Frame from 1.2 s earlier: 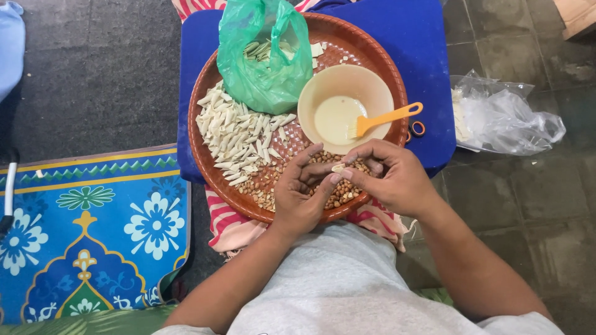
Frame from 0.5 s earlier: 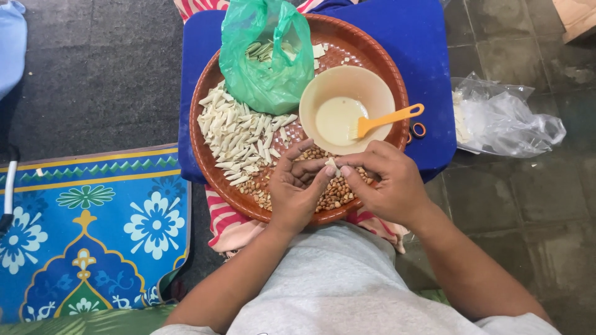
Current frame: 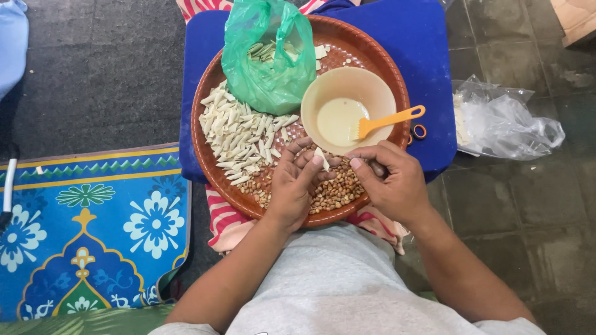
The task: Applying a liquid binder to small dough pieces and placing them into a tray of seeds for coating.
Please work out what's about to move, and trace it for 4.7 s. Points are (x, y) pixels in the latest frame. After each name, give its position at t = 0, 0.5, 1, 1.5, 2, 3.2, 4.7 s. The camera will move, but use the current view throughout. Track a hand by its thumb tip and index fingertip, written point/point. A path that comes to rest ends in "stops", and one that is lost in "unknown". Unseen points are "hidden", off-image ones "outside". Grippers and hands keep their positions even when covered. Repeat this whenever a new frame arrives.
small folded dough piece: (321, 157) (277, 148) (233, 138) hidden hidden hidden hidden
left hand: (317, 159)/(309, 140) (308, 160)/(287, 137) (250, 130)/(230, 106) (232, 127)/(224, 102) (243, 169)/(238, 161) (261, 48)/(268, 47) (282, 172)/(284, 165)
right hand: (353, 163)/(348, 158) (355, 164)/(352, 161) (356, 165)/(353, 162) (353, 171)/(348, 166) (330, 198)/(327, 181) stops

